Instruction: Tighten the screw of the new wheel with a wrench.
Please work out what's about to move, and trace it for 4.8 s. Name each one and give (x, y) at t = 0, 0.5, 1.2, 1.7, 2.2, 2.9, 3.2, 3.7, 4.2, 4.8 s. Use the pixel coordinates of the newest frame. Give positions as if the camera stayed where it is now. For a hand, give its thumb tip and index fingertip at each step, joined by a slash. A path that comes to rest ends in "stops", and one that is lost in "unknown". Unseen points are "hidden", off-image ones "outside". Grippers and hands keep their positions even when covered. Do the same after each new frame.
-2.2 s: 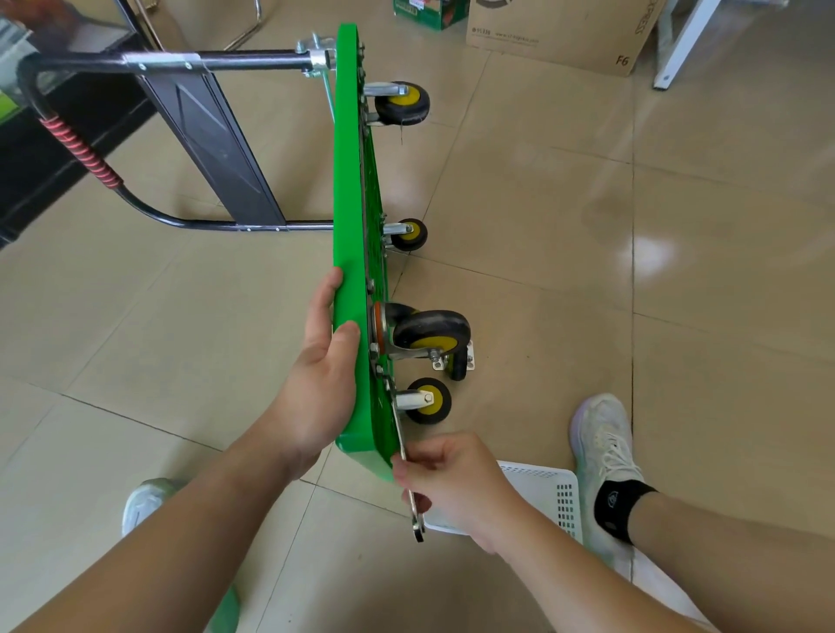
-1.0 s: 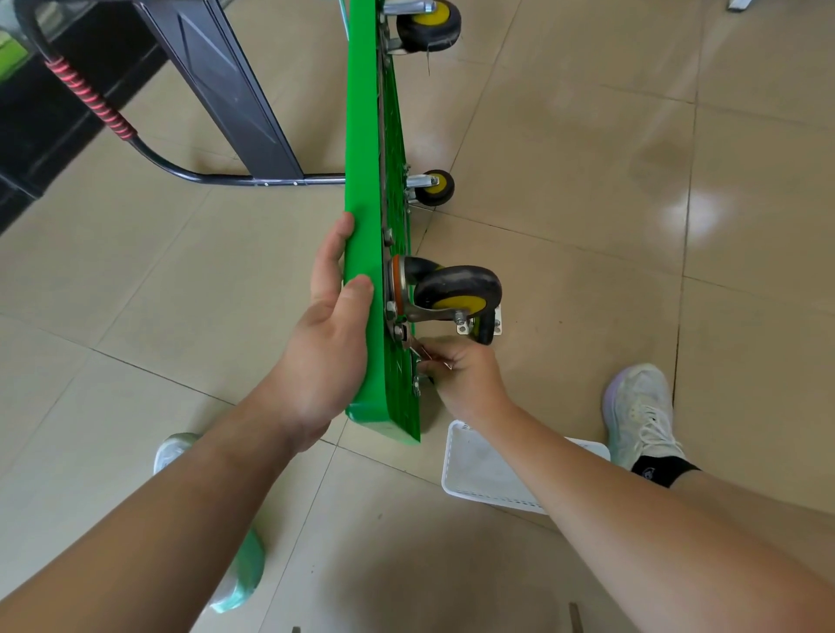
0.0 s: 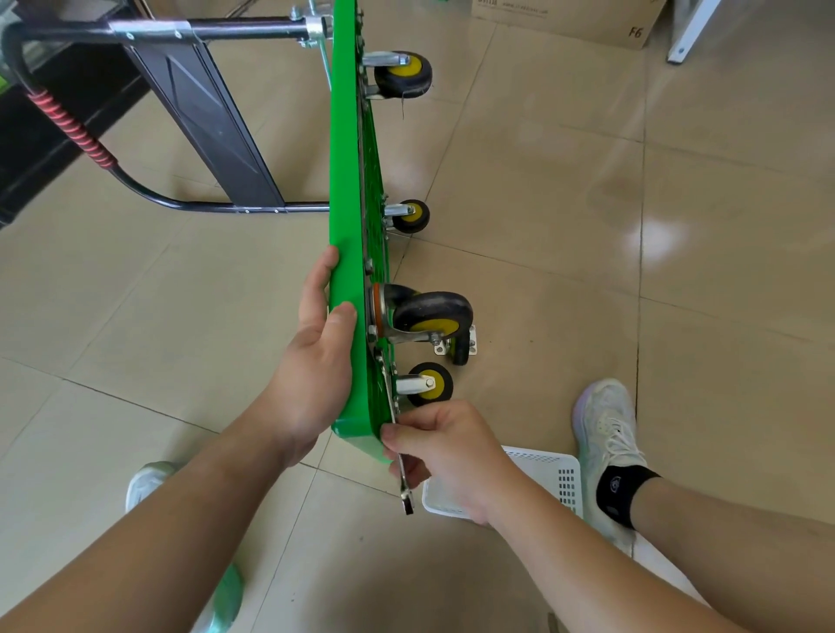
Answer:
silver wrench: (397, 437) (407, 398) (392, 391) (401, 414) (407, 439) (392, 387) (398, 398) (403, 431) (403, 397) (397, 397)
right hand: (386, 437)/(381, 440) (409, 422)/(398, 405) (388, 408)/(379, 389) (398, 431)/(388, 418) (400, 438)/(393, 444) (389, 404)/(379, 392) (394, 414)/(385, 404) (389, 430)/(390, 442) (402, 419)/(392, 401) (395, 413)/(383, 398)

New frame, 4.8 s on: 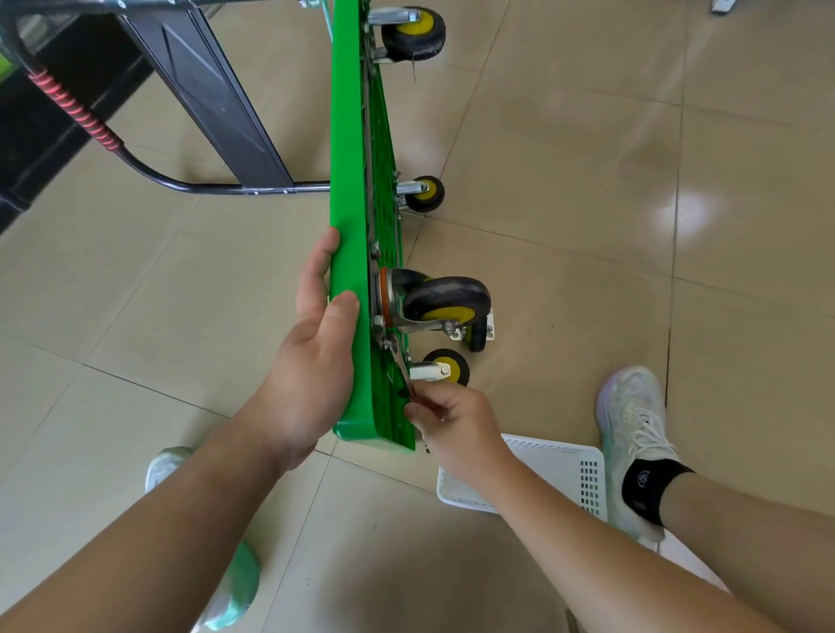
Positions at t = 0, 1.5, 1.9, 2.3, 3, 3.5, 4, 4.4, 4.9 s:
green platform handcart: (356, 209) (358, 214) (357, 210) (356, 210) (368, 214) (369, 216) (364, 210) (363, 199) (361, 192)
silver wrench: (408, 389) (400, 383) (399, 392) (407, 412) (413, 380) (403, 370) (405, 367) (410, 374) (417, 372)
right hand: (406, 406)/(394, 390) (394, 400)/(380, 381) (394, 406)/(380, 392) (399, 414)/(385, 407) (410, 395)/(402, 374) (402, 381)/(393, 362) (404, 379)/(397, 359) (403, 383)/(394, 368) (407, 372)/(400, 369)

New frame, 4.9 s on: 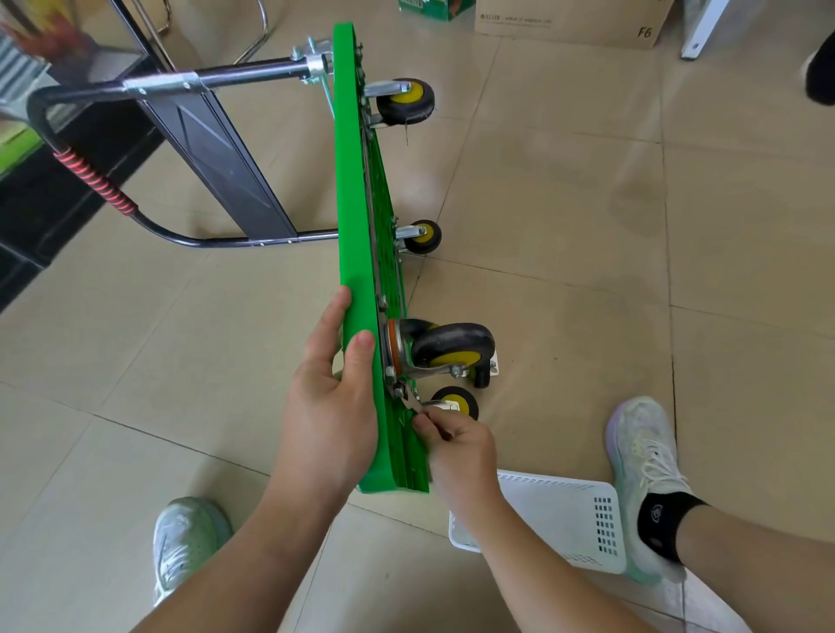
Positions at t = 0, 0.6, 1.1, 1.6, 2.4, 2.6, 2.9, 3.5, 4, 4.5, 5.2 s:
silver wrench: (423, 415) (423, 421) (422, 424) (420, 422) (415, 429) (414, 428) (414, 432) (416, 433) (419, 434) (493, 474) (510, 507)
right hand: (413, 415)/(406, 414) (428, 435)/(409, 427) (427, 438)/(412, 435) (428, 437)/(412, 419) (420, 446)/(405, 433) (420, 448)/(405, 435) (421, 450)/(406, 437) (424, 449)/(409, 436) (426, 450)/(412, 436) (504, 489)/(493, 484) (536, 512)/(519, 492)

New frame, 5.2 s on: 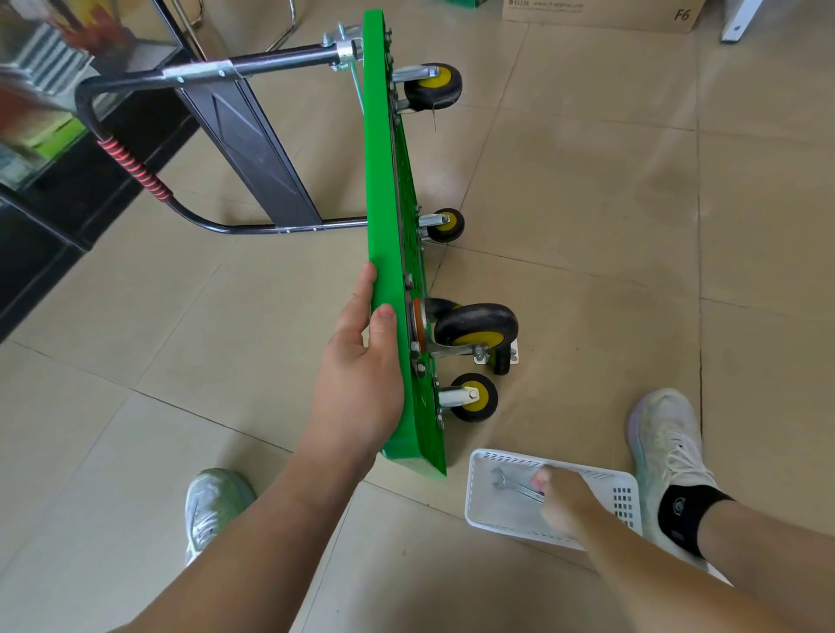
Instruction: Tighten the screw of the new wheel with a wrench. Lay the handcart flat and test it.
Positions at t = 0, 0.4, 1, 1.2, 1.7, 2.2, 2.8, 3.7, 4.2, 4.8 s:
green platform handcart: (391, 240) (395, 241) (410, 245) stops
silver wrench: (528, 491) (535, 518) hidden hidden hidden hidden hidden hidden hidden hidden
left hand: (377, 304)/(365, 258) (381, 302)/(374, 254) (375, 284)/(362, 241) (354, 210)/(340, 180) (312, 131)/(313, 122) unknown
right hand: (554, 498)/(537, 478) (519, 439)/(510, 423) (469, 287)/(459, 253) (427, 199)/(415, 168) (367, 101)/(371, 85) unknown

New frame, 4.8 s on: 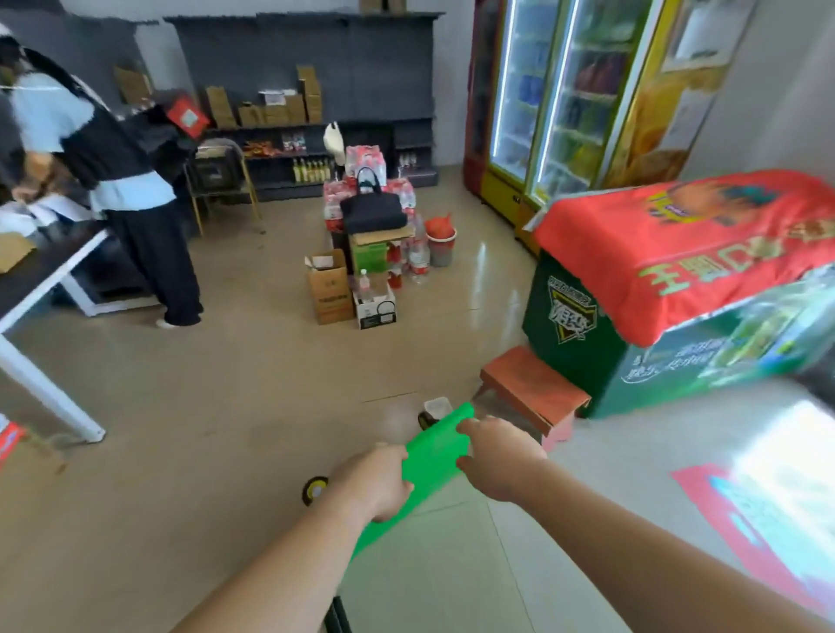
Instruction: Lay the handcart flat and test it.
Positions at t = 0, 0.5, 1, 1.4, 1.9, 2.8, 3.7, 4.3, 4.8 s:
green platform handcart: (417, 470) (417, 470) (417, 470) (417, 470) (380, 559) (365, 560) (317, 572) (276, 533) (263, 511)
left hand: (410, 481)/(404, 465) (455, 558)/(467, 529) outside outside outside outside outside outside (173, 585)/(196, 578)
right hand: (457, 457)/(458, 425) (501, 579)/(528, 545) outside outside outside outside outside outside outside

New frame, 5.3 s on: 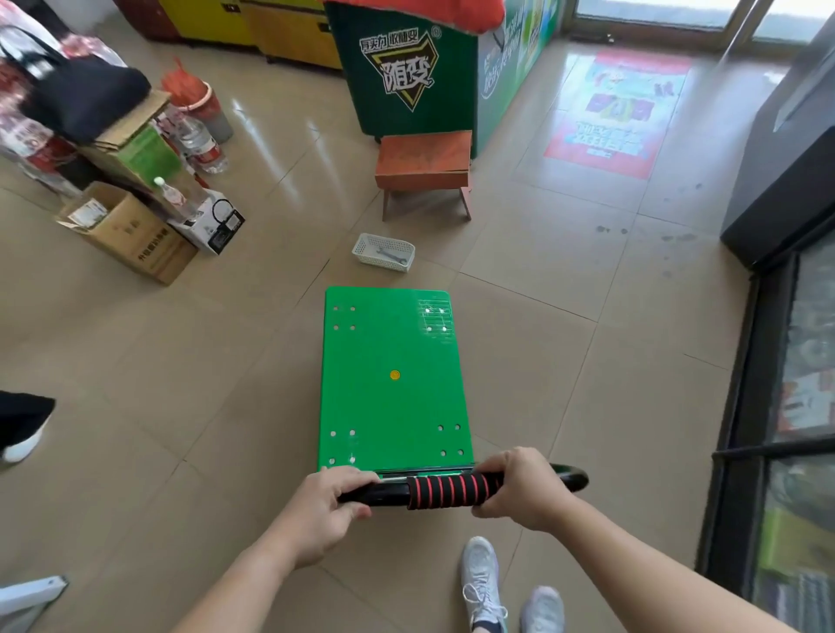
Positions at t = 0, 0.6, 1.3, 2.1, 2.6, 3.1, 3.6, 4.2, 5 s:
green platform handcart: (394, 375) (368, 418) (350, 475) (406, 424) (405, 325) (403, 266) (404, 332) (400, 443) (404, 327)
left hand: (366, 509)/(389, 490) (287, 565)/(313, 534) (285, 615)/(309, 583) (356, 553)/(362, 529) (373, 413)/(380, 396) (383, 344)/(386, 330) (368, 431)/(378, 404) (349, 612)/(369, 567) (370, 412)/(382, 387)
right hand: (479, 512)/(469, 491) (418, 569)/(410, 542) outside (423, 593)/(441, 528) (442, 438)/(447, 416) (441, 353)/(447, 335) (436, 449)/(445, 423) outside/(438, 588) (437, 426)/(441, 410)

